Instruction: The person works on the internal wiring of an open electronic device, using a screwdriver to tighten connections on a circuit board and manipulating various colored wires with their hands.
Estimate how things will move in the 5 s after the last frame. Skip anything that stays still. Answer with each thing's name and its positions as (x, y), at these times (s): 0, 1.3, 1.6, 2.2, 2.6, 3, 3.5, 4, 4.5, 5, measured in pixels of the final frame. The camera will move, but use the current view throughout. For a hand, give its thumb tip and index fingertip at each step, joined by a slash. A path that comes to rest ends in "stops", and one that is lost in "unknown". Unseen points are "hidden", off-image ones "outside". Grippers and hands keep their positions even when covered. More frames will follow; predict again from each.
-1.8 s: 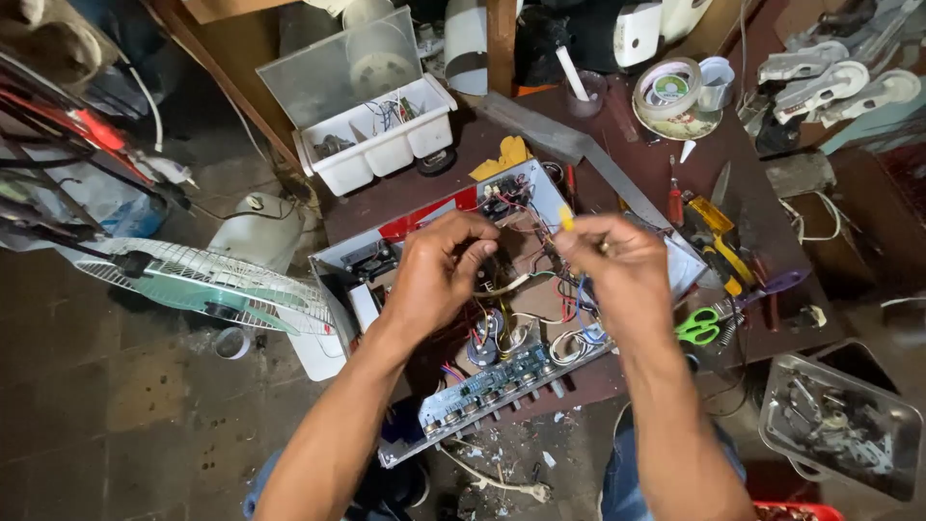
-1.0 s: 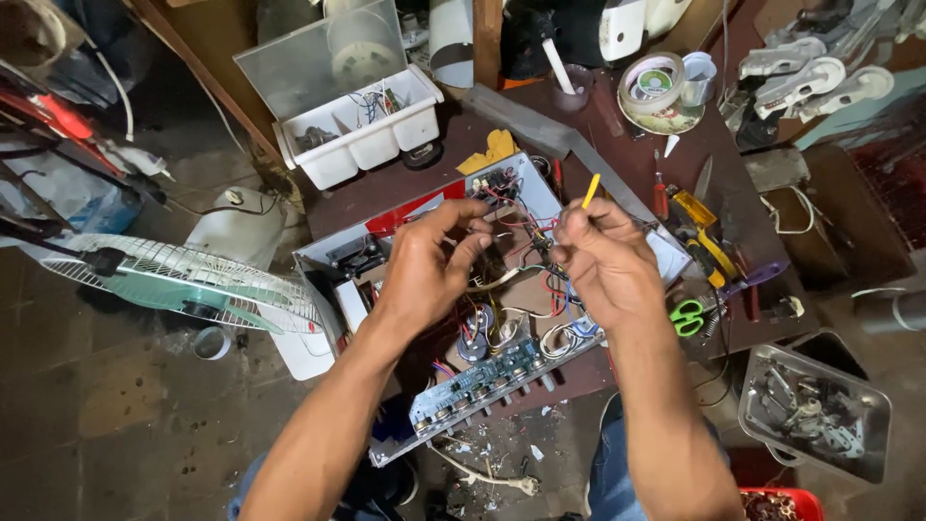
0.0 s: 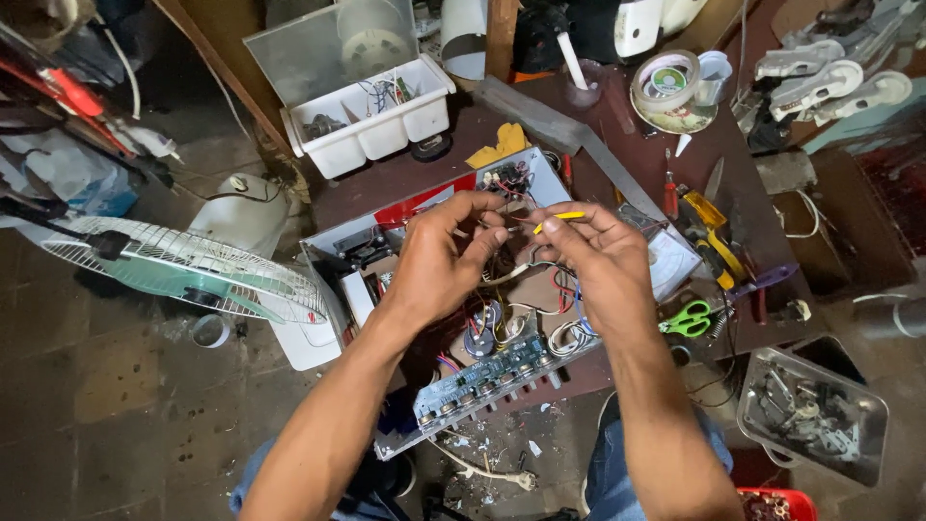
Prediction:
yellow heat-shrink tube: (560, 219) (514, 283) (486, 256) (495, 261) (484, 254) (513, 276) (570, 311) (679, 457) (668, 485) (659, 439)
green-handled scissors: (690, 318) (690, 318) (690, 318) (690, 318) (690, 318) (690, 318) (856, 363) (639, 499) outside (721, 357)
left hand: (503, 231)/(505, 202) (504, 281)/(513, 269) (478, 263)/(478, 241) (488, 272)/(487, 245) (472, 250)/(483, 236) (502, 277)/(509, 262) (551, 325)/(564, 308) (662, 450)/(666, 470) (636, 486)/(644, 508) (652, 437)/(660, 443)
right hand: (545, 222)/(547, 208) (696, 342)/(684, 318) (714, 346)/(699, 318) (705, 354)/(689, 340) (727, 337)/(699, 312) (779, 350)/(752, 340) (851, 402)/(865, 338) outside/(641, 471) outside/(646, 514) (712, 382)/(726, 366)

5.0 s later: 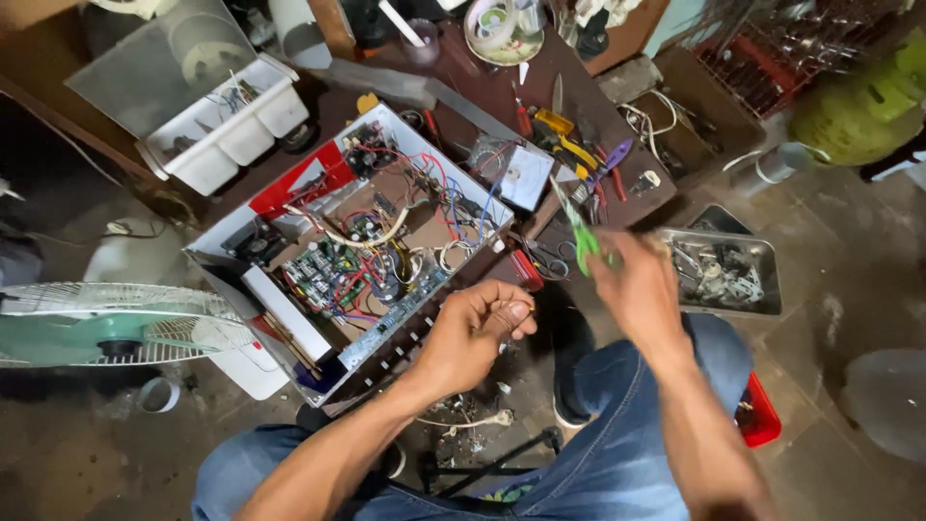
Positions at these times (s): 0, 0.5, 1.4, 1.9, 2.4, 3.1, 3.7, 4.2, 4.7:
yellow heat-shrink tube: (531, 305) (500, 280) (500, 228) (525, 182) (431, 155) (428, 161) stops
green-handled scissors: (582, 234) (560, 200) (563, 191) stops
left hand: (524, 305)/(534, 310) (498, 277)/(506, 284) (458, 235)/(455, 215) (400, 194)/(405, 196) (399, 170)/(401, 165) (401, 170)/(405, 168) (403, 172)/(411, 171) (406, 177)/(418, 167) (401, 173)/(396, 108)
right hand: (584, 258)/(592, 242) (568, 208)/(556, 203) (516, 213)/(507, 218) (535, 166)/(529, 163) (424, 164)/(422, 146) (417, 168)/(427, 146) (417, 168)/(425, 151) (420, 166)/(418, 150) (420, 163)/(414, 153)

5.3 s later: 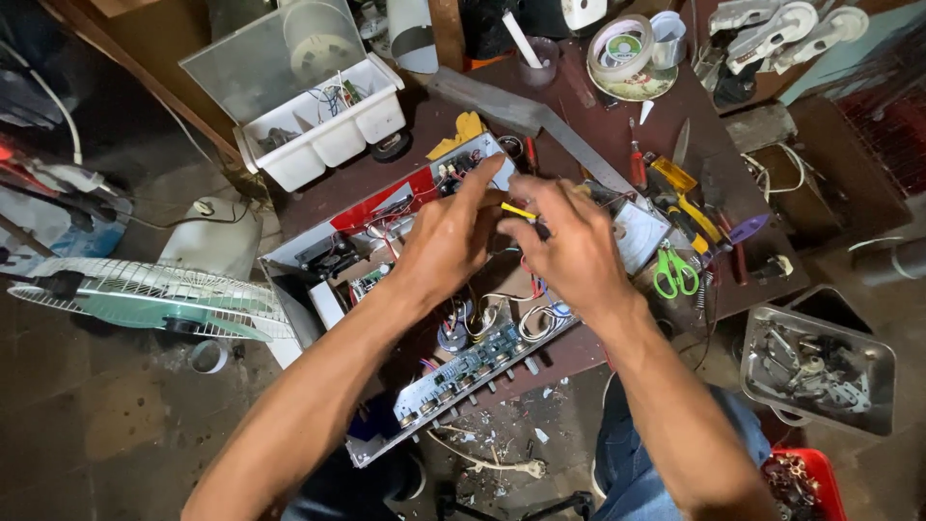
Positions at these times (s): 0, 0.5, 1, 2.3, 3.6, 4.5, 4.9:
yellow heat-shrink tube: (518, 211) (524, 215) (503, 195) (486, 192) (486, 212) (488, 219) (489, 222)
blue wire: (567, 284) (567, 284) (589, 260) (551, 222) (521, 248) (511, 257) (503, 260)
left hand: (489, 226)/(504, 167) (516, 227)/(530, 208) (499, 210)/(507, 203) (491, 197)/(496, 192) (514, 215)/(513, 203) (512, 230)/(513, 237) (517, 237)/(518, 229)
right hand: (501, 217)/(506, 191) (541, 212)/(530, 209) (618, 242)/(592, 225) (584, 226)/(593, 203) (519, 226)/(533, 215) (541, 212)/(522, 224) (519, 222)/(525, 226)

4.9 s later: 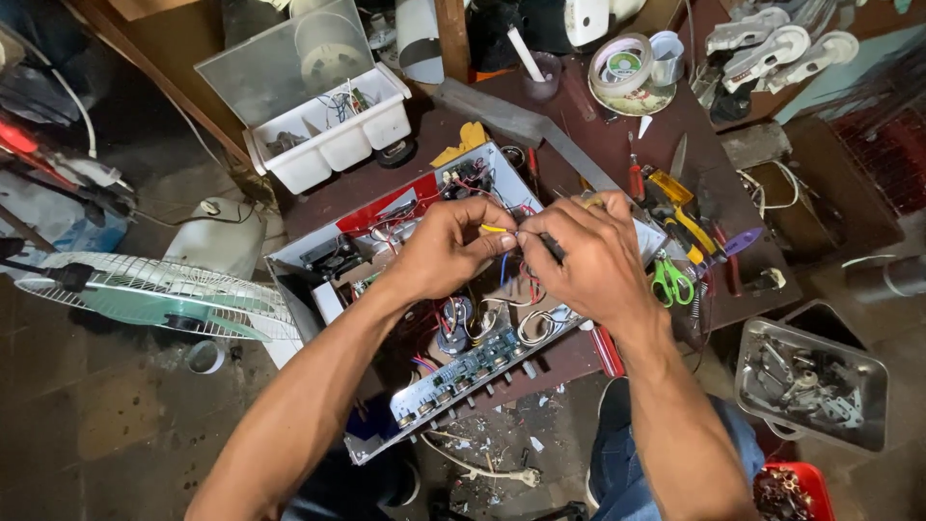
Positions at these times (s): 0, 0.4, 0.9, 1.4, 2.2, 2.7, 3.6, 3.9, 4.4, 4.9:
yellow heat-shrink tube: (492, 229) (496, 223) (486, 219) (485, 210) (488, 210) (493, 222) (494, 221) (486, 214) (489, 221) (485, 221)
blue wire: (505, 266) (502, 265) (498, 264) (525, 259) (523, 261) (517, 261) (517, 259) (507, 267) (514, 261) (492, 266)
left hand: (519, 244)/(520, 236) (515, 235)/(522, 233) (509, 231)/(514, 226) (505, 219)/(510, 210) (509, 215)/(511, 212) (516, 229)/(514, 224) (515, 227)/(516, 222) (509, 219)/(512, 213) (516, 230)/(518, 223) (508, 230)/(510, 223)
right hand: (521, 229)/(527, 233) (538, 240)/(516, 241) (519, 219)/(519, 230) (535, 206)/(525, 191) (532, 207)/(523, 190) (522, 226)/(524, 232) (522, 228)/(517, 233) (527, 230)/(531, 200) (515, 223)/(518, 229) (538, 217)/(529, 223)

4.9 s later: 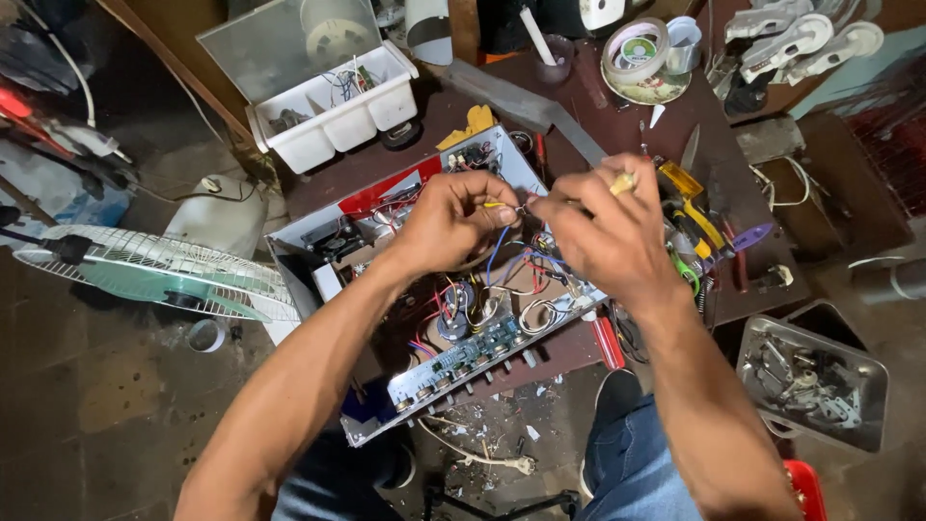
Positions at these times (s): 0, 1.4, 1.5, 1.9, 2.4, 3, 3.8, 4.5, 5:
yellow heat-shrink tube: (491, 205) (494, 209) (497, 205) (492, 209) (498, 208) (494, 215) (492, 216) (497, 199) (506, 193)
blue wire: (496, 252) (498, 255) (504, 264) (493, 257) (507, 265) (495, 258) (495, 257) (496, 246) (524, 265)
right hand: (546, 202)/(537, 209) (527, 215)/(531, 223) (528, 215)/(525, 228) (546, 209)/(527, 217) (527, 226)/(529, 231) (535, 214)/(533, 223) (535, 222)/(526, 231) (513, 221)/(540, 177) (532, 204)/(531, 179)

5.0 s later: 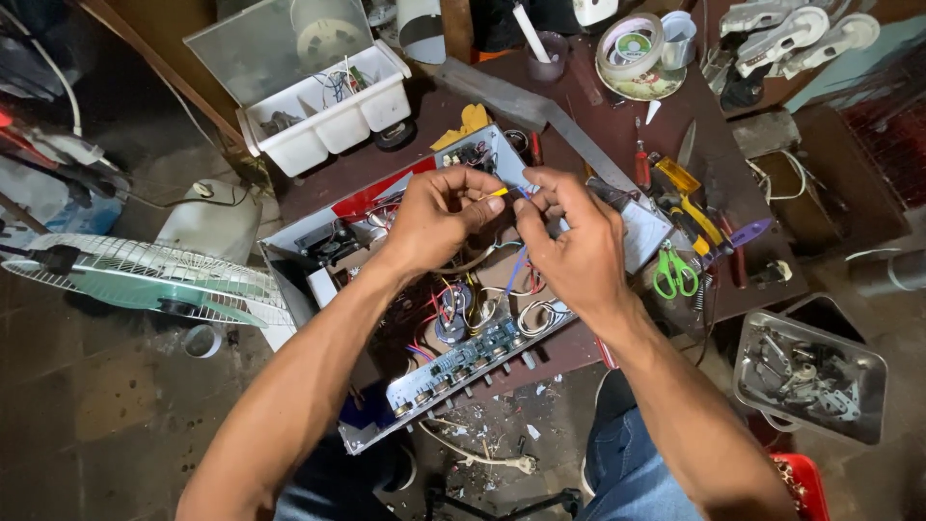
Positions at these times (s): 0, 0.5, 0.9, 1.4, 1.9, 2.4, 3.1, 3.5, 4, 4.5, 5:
yellow heat-shrink tube: (499, 192) (504, 201) (509, 204) (513, 209) (507, 205) (521, 204) (514, 180) (529, 164) (518, 154) (550, 163) (557, 180)
blue wire: (518, 265) (525, 264) (523, 263) (526, 266) (530, 265) (563, 247) (612, 200) (620, 206) (604, 197) (625, 189) (637, 208)
left hand: (508, 206)/(506, 191) (513, 209)/(516, 194) (516, 211)/(523, 200) (515, 215)/(521, 204) (516, 216)/(524, 198) (510, 208)/(521, 201) (493, 231)/(490, 160) (494, 340)/(497, 274) (495, 283)/(494, 271) (444, 233)/(445, 228) (424, 229)/(424, 219)
right hand: (526, 204)/(523, 178) (534, 205)/(524, 196) (534, 208)/(518, 205) (528, 216)/(527, 205) (519, 217)/(535, 205) (545, 207)/(552, 190) (647, 211)/(655, 185) (655, 226)/(662, 199) (634, 215)/(637, 189) (651, 198)/(658, 179) (657, 200)/(663, 180)

